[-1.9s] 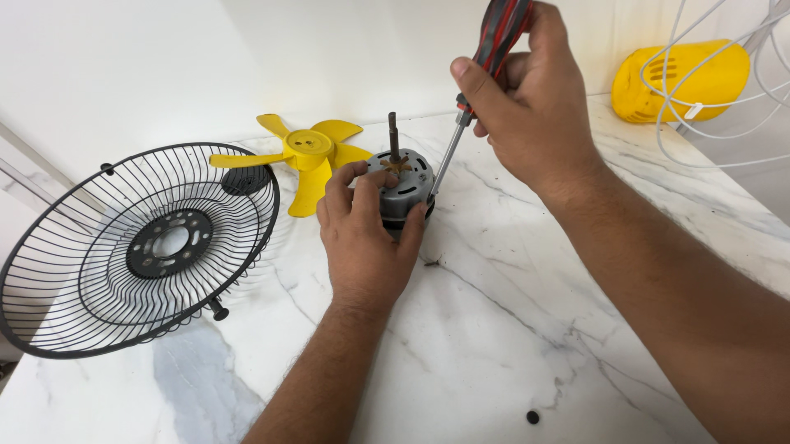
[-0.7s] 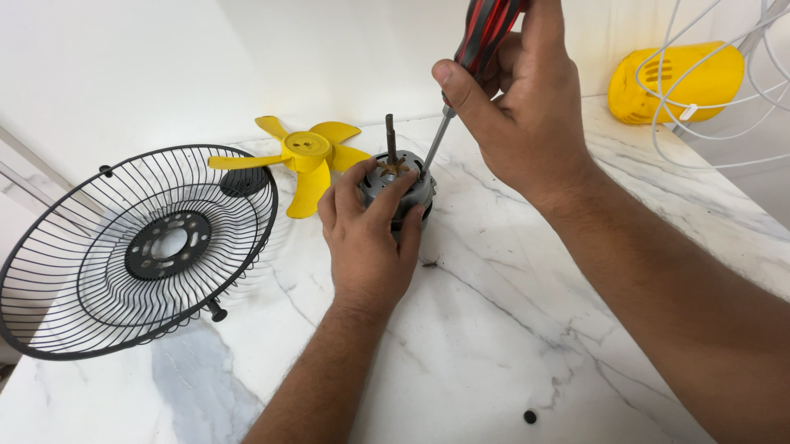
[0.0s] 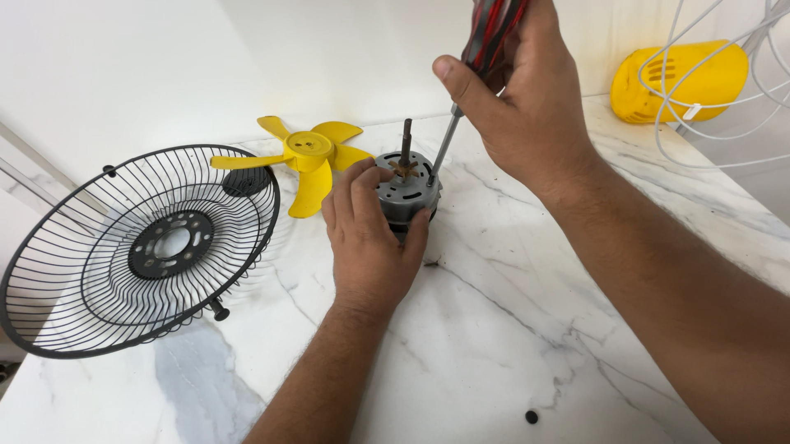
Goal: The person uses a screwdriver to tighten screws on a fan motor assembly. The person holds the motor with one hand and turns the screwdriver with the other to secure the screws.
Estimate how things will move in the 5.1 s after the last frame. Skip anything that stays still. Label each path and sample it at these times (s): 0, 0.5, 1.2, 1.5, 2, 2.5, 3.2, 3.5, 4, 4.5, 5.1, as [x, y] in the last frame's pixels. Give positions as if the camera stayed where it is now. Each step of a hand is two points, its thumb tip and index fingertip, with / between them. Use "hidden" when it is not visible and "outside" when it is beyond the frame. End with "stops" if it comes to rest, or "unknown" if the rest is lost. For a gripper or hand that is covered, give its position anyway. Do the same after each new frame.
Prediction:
red and black screwdriver: [470, 76] [481, 87] [488, 94] [500, 105] [501, 109] [517, 105] [502, 118] [493, 120] stops
left hand: [422, 220]/[383, 167] [434, 225]/[364, 163] [424, 223]/[361, 165] [432, 221]/[363, 170] [424, 222]/[361, 165] [428, 223]/[359, 170] [425, 220]/[356, 163] [426, 221]/[351, 164] [426, 220]/[355, 166] stops
right hand: [440, 66]/outside [478, 70]/[502, 10] [473, 79]/[529, 19] [512, 83]/[525, 47] [515, 73]/[536, 52] [533, 66]/[565, 46] [512, 87]/[542, 54] [496, 96]/[524, 61] [497, 95]/[521, 62] [484, 104]/[530, 62] [479, 127]/[486, 105]

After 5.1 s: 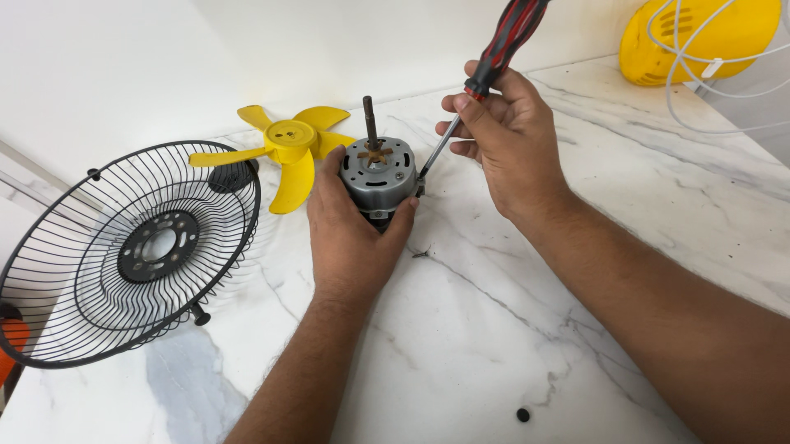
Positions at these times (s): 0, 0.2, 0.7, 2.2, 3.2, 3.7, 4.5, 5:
red and black screwdriver: [478, 84] [480, 84] [468, 83] [472, 79] [483, 85] [480, 84] [493, 90] [514, 92]
left hand: [411, 206]/[334, 150] [411, 208]/[336, 151] [411, 208]/[336, 149] [410, 210]/[334, 150] [412, 211]/[339, 152] [413, 210]/[338, 152] [413, 209]/[339, 151] [394, 210]/[331, 145]
right hand: [462, 99]/[471, 73] [465, 100]/[479, 74] [442, 127]/[473, 59] [437, 134]/[446, 97] [437, 134]/[444, 102] [443, 133]/[460, 80] [452, 128]/[477, 69] [469, 122]/[487, 78]

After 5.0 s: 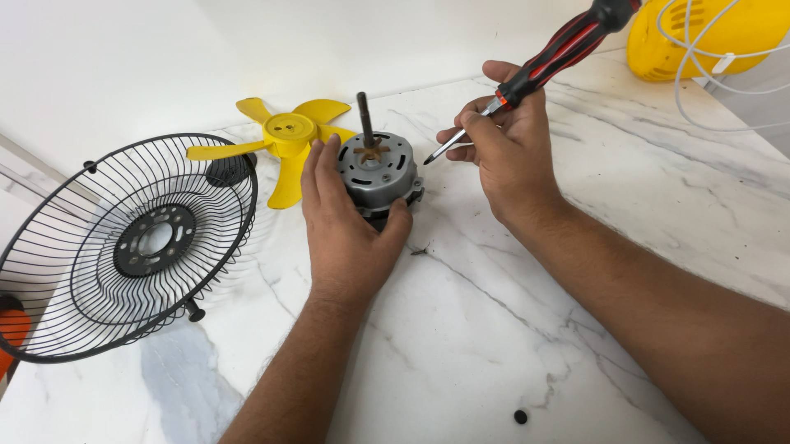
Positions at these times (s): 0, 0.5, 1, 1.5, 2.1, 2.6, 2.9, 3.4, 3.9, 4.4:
red and black screwdriver: [517, 86] [520, 91] [513, 106] [494, 118] [488, 120] [484, 122] [480, 124] stops
gray metal fan motor: [378, 174] [374, 175] [359, 170] [359, 169] stops
left hand: [393, 208]/[328, 142] [403, 201]/[337, 144] [390, 189]/[321, 147] [390, 186]/[317, 153] [394, 189]/[324, 156] [393, 190]/[329, 156] [394, 193]/[332, 156] [394, 196]/[333, 153] [392, 195]/[332, 151] [387, 196]/[330, 152]
right hand: [470, 117]/[489, 72] [475, 112]/[490, 85] [462, 125]/[478, 116] [445, 142]/[458, 138] [453, 137]/[460, 120] [451, 123]/[455, 127] [483, 109]/[474, 97] [477, 115]/[471, 100] [482, 117]/[495, 90] [479, 113]/[499, 96]

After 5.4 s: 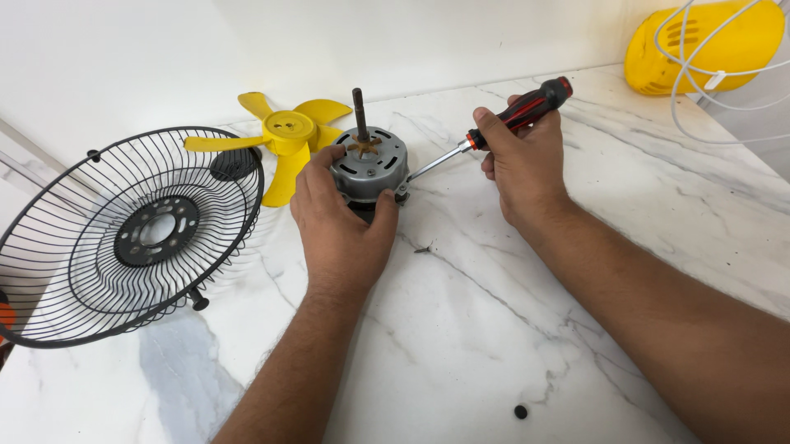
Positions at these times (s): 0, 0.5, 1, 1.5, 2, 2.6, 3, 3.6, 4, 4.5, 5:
right hand: [485, 114]/[511, 105] [495, 112]/[511, 114] [499, 114]/[510, 106] [502, 116]/[507, 103] [500, 114]/[506, 102] [501, 120]/[509, 102] [505, 115]/[509, 105] [505, 114]/[510, 105] [504, 114]/[510, 106] [493, 108]/[505, 104] [490, 105]/[505, 110]

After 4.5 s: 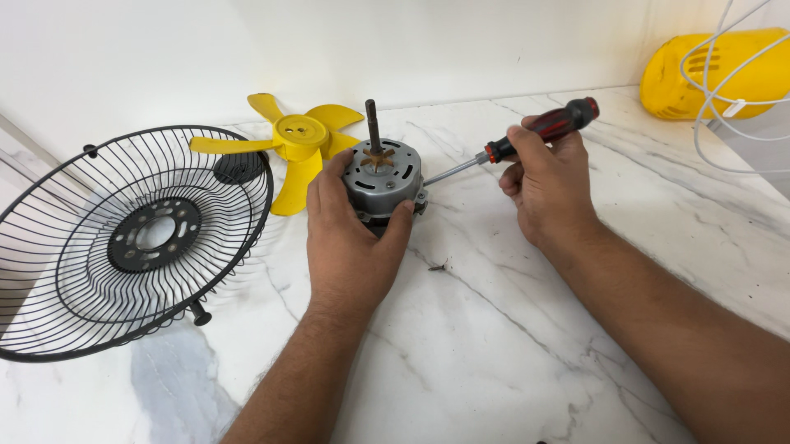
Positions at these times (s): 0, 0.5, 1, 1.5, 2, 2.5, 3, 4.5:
right hand: [515, 126]/[526, 122] [512, 122]/[526, 128] [517, 122]/[530, 128] [516, 130]/[524, 128] [521, 129]/[525, 127] [522, 127]/[524, 127] [521, 131]/[523, 125] [534, 127]/[531, 126]

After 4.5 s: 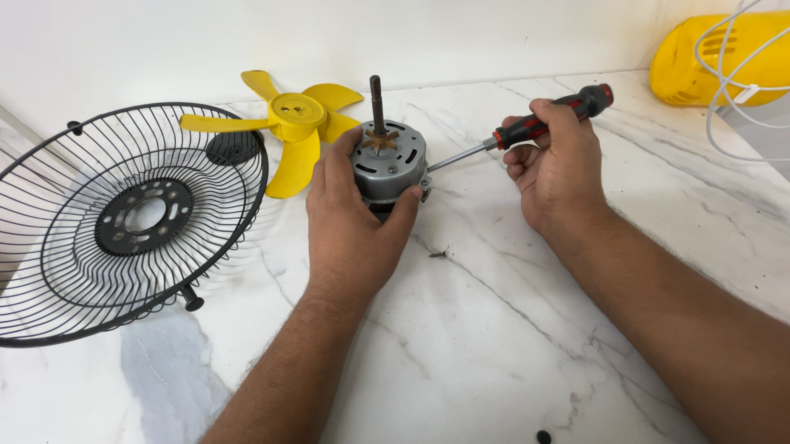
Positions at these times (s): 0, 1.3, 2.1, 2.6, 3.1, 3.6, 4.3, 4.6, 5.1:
right hand: [545, 105]/[541, 106] [540, 113]/[529, 97] [534, 112]/[536, 106] [541, 108]/[537, 106] [536, 111]/[536, 105] [537, 127]/[541, 105] [536, 120]/[543, 111] [535, 122]/[543, 107] [536, 113]/[546, 102]

